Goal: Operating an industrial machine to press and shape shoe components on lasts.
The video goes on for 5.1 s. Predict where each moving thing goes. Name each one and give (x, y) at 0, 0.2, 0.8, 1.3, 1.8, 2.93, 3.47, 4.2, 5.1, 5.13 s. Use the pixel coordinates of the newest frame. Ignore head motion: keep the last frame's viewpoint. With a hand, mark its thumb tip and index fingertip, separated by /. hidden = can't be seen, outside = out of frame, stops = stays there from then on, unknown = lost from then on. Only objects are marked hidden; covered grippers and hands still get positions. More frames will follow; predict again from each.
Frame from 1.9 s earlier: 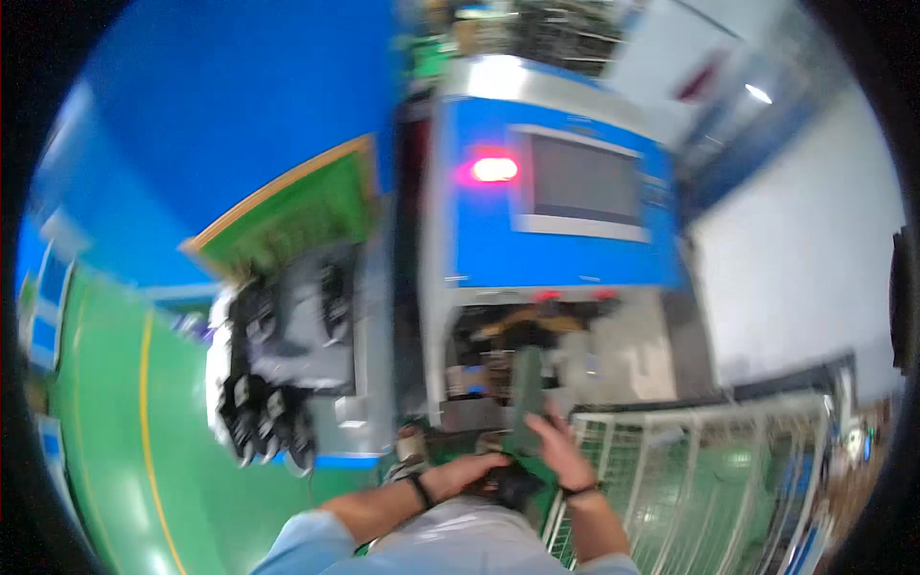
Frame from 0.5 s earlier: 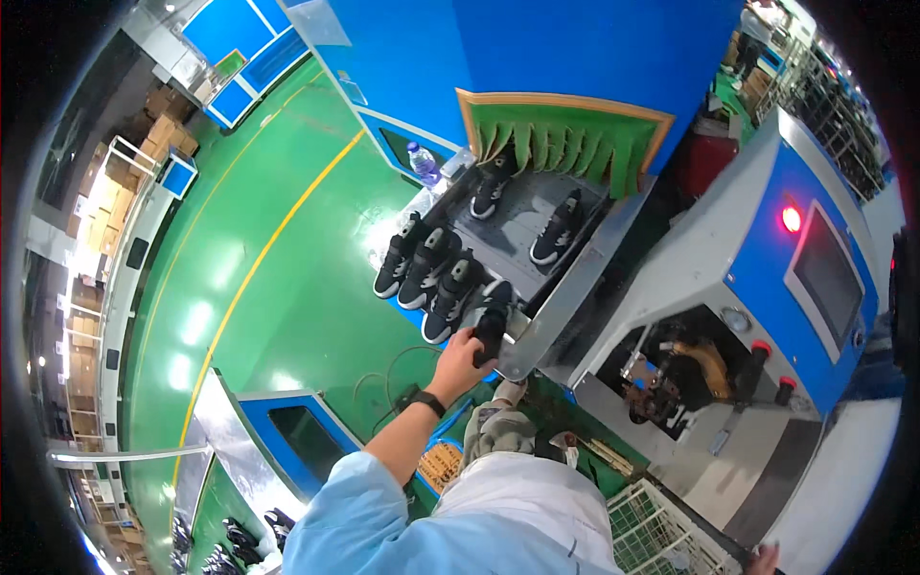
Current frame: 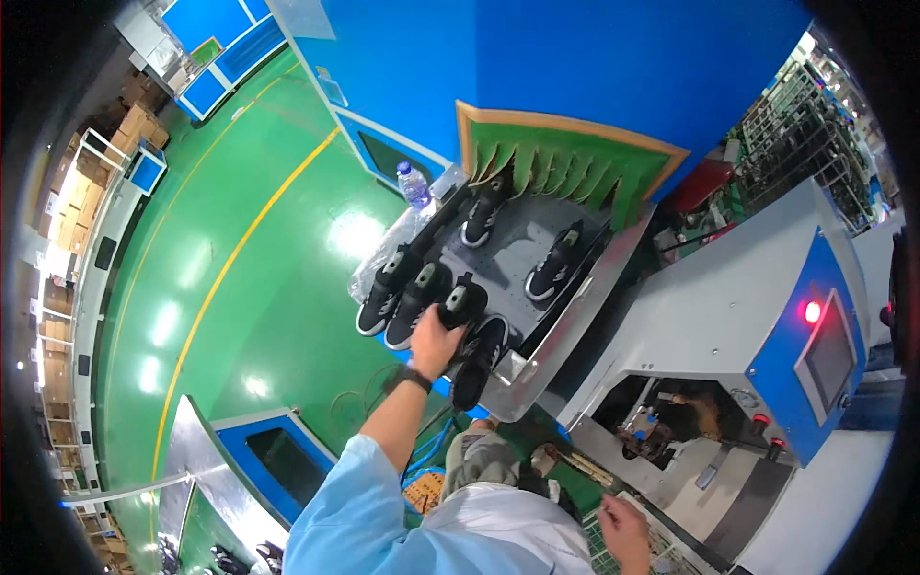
black and white sneaker: (480, 362) (480, 362) (480, 362) (480, 362) (480, 362) hidden hidden (508, 362) (220, 568) (217, 563)
black and white sneaker: (457, 310) (478, 322) (611, 515) (648, 460) (666, 445) (546, 459) (560, 458) (461, 336) (217, 552) (215, 547)
green shoe last: hidden hidden hidden hidden hidden (684, 490) outside hidden hidden hidden
left hand: (461, 328)/(439, 307) (485, 358)/(457, 323) (604, 542)/(590, 538) (611, 466)/(600, 474) (596, 449)/(589, 461) (580, 468)/(572, 473) (579, 494)/(571, 475) (477, 401)/(464, 393) outside (225, 571)/(219, 574)
right hand: (602, 514)/(609, 497) (593, 493)/(619, 455) (649, 510)/(642, 494) (664, 460)/(703, 431) (673, 443)/(712, 415) (658, 522)/(682, 501) outside (724, 567)/(721, 550) (611, 471)/(610, 454) (611, 470)/(610, 453)

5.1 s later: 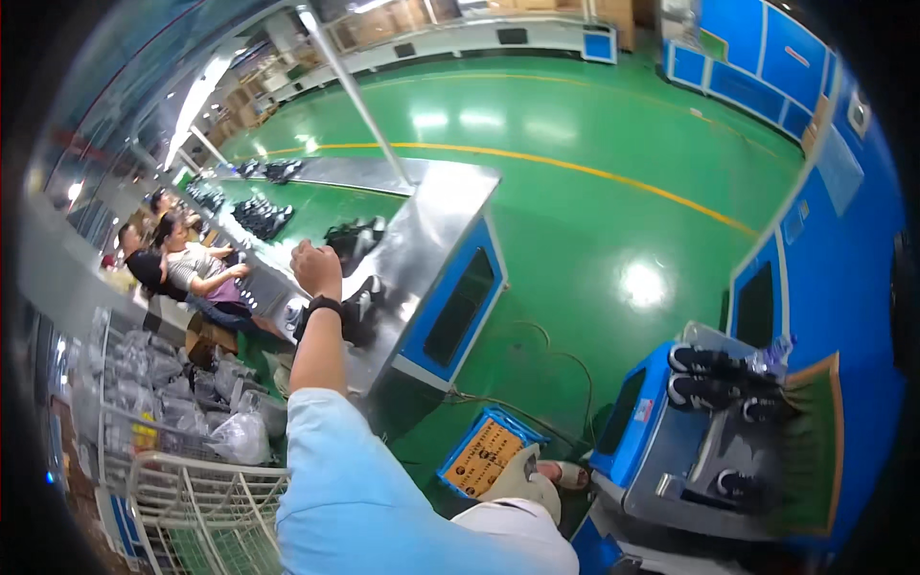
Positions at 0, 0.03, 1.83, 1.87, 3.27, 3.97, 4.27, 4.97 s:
black and white sneaker: hidden hidden outside outside outside (584, 561) outside (688, 505)
left hand: (319, 246)/(309, 242) (343, 251)/(333, 243) outside outside outside (609, 567)/(598, 567) outside/(602, 573) (675, 507)/(680, 500)

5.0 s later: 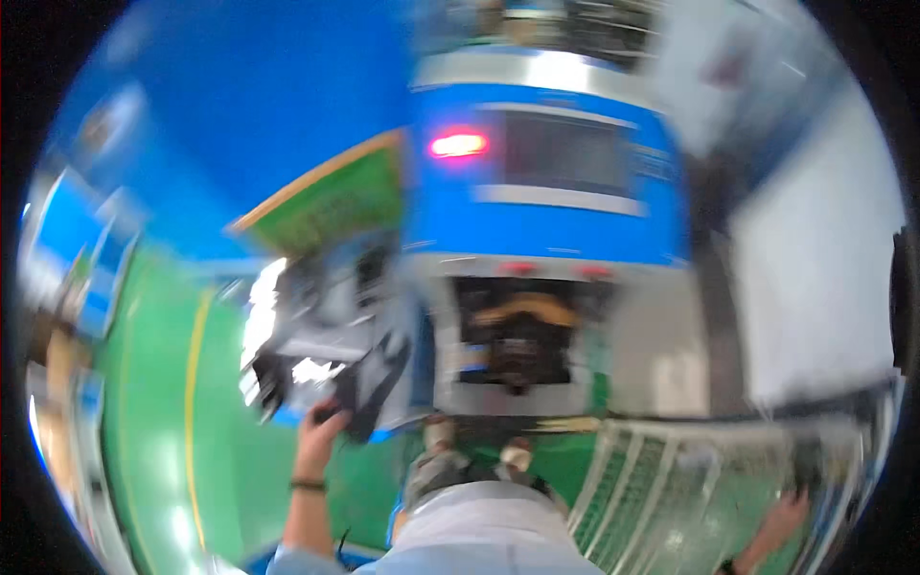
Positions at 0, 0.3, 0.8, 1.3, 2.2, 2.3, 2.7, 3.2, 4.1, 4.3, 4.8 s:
black and white sneaker: (369, 385) (322, 384) stops
black and white sneaker: (267, 381) (267, 381) (260, 338) (464, 440) (542, 366) (535, 362) (546, 363) (518, 483) (542, 471) (533, 460) (364, 389)
green shoe last: (805, 469) hidden hidden hidden hidden hidden hidden hidden (790, 533) (790, 533) hidden
green shoe last: hidden hidden hidden hidden hidden hidden hidden (537, 387) outside (767, 562) hidden
left hand: (366, 408)/(366, 397) (341, 422)/(332, 419) (273, 357)/(255, 349) (438, 457)/(434, 434) (491, 408)/(494, 418) (488, 406)/(493, 416) (484, 416)/(487, 424) (516, 441)/(515, 470) (520, 460)/(506, 467) (509, 458)/(505, 453) (359, 427)/(353, 421)
right hand: (796, 505)/(808, 502) (625, 448)/(629, 426) (491, 448)/(500, 420) (476, 417)/(463, 403) (531, 370)/(546, 324) (533, 365)/(549, 318) (536, 363)/(562, 321) (539, 497)/(554, 456) outside (765, 564)/(769, 566) (737, 491)/(747, 480)

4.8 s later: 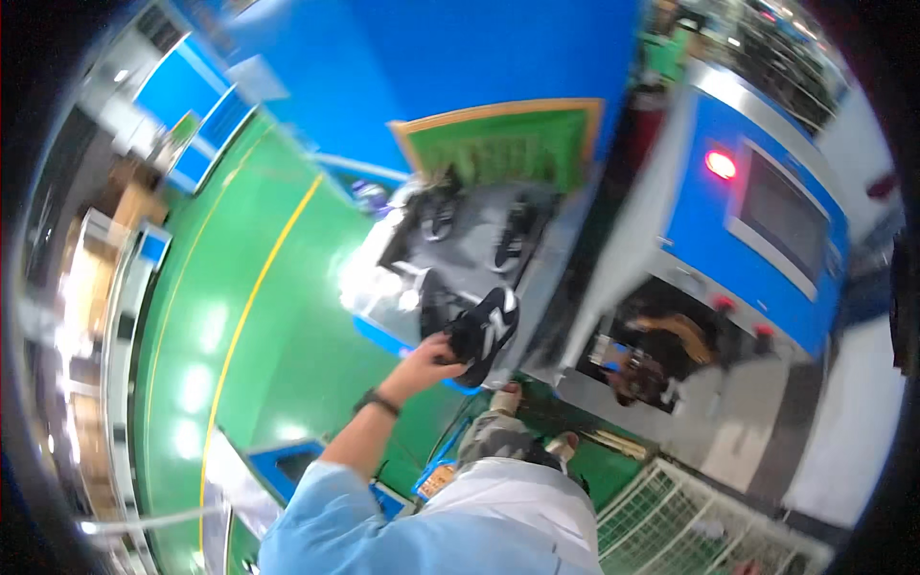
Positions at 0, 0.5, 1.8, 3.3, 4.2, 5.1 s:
black and white sneaker: (436, 306) (390, 363) hidden hidden hidden hidden
black and white sneaker: (483, 336) (423, 372) hidden hidden hidden hidden
black and white sneaker: (513, 234) (513, 234) (508, 221) (671, 474) (657, 374) (658, 367)
left hand: (459, 372)/(454, 363) (411, 407)/(403, 401) (518, 249)/(504, 236) (628, 464)/(612, 465) (562, 413)/(559, 421) (673, 388)/(663, 360)
right hand: (741, 566)/(751, 560) (642, 429)/(644, 409) (695, 259)/(710, 224) (655, 474)/(672, 429) (651, 370)/(687, 338) (641, 396)/(685, 399)

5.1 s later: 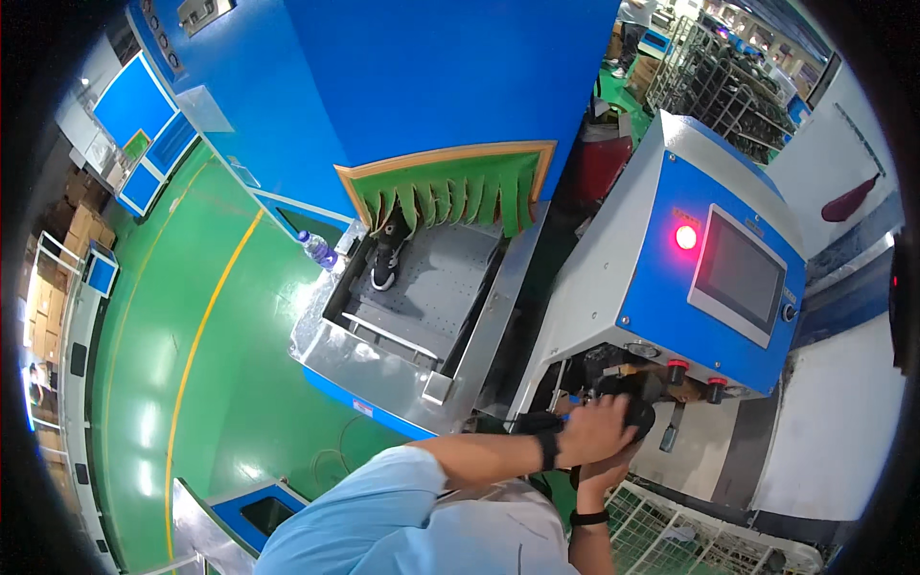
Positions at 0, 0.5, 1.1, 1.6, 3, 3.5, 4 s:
black and white sneaker: (618, 417) (572, 471) (522, 457) (580, 514) (387, 356) (354, 352) (354, 352)
black and white sneaker: (388, 252) (388, 252) (388, 252) (388, 252) (388, 252) (398, 247) (462, 279)
green shoe last: hidden (612, 427) (605, 431) (677, 551) hidden hidden hidden
left hand: (633, 430)/(621, 405) (583, 463)/(574, 444) (526, 472)/(525, 464) (576, 524)/(574, 505) (375, 384)/(371, 380) (384, 286)/(373, 282) (459, 282)/(455, 278)
right hand: (601, 436)/(645, 435) (557, 475)/(593, 467) (594, 446)/(612, 428) (658, 570)/(682, 549) unknown

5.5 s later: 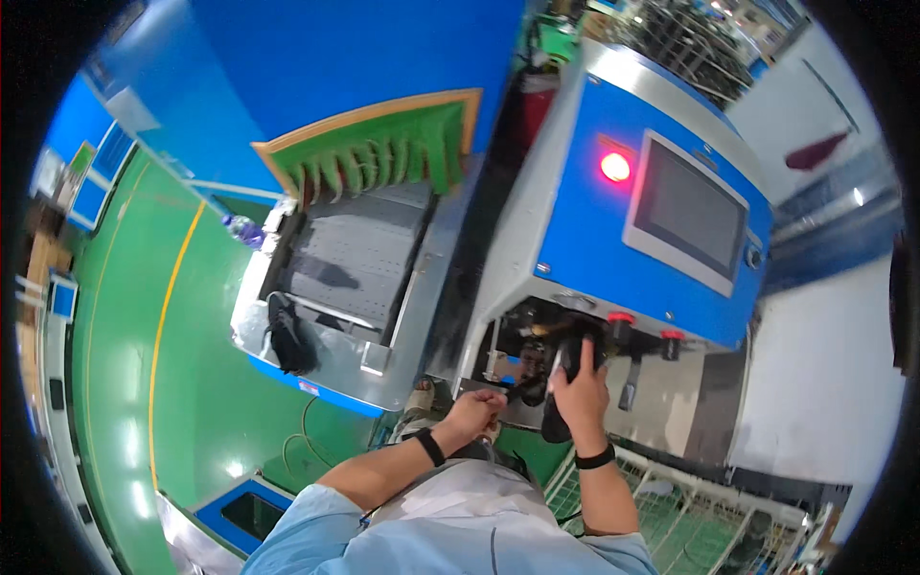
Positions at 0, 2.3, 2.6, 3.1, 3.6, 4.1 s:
black and white sneaker: (289, 333) (289, 333) (289, 333) (279, 370) outside hidden
black and white sneaker: (569, 381) (513, 507) (366, 434) (271, 388) outside hidden
left hand: (502, 399)/(504, 404) (505, 475)/(488, 471) (367, 426)/(361, 420) (306, 399)/(298, 400) outside (312, 433)/(302, 423)

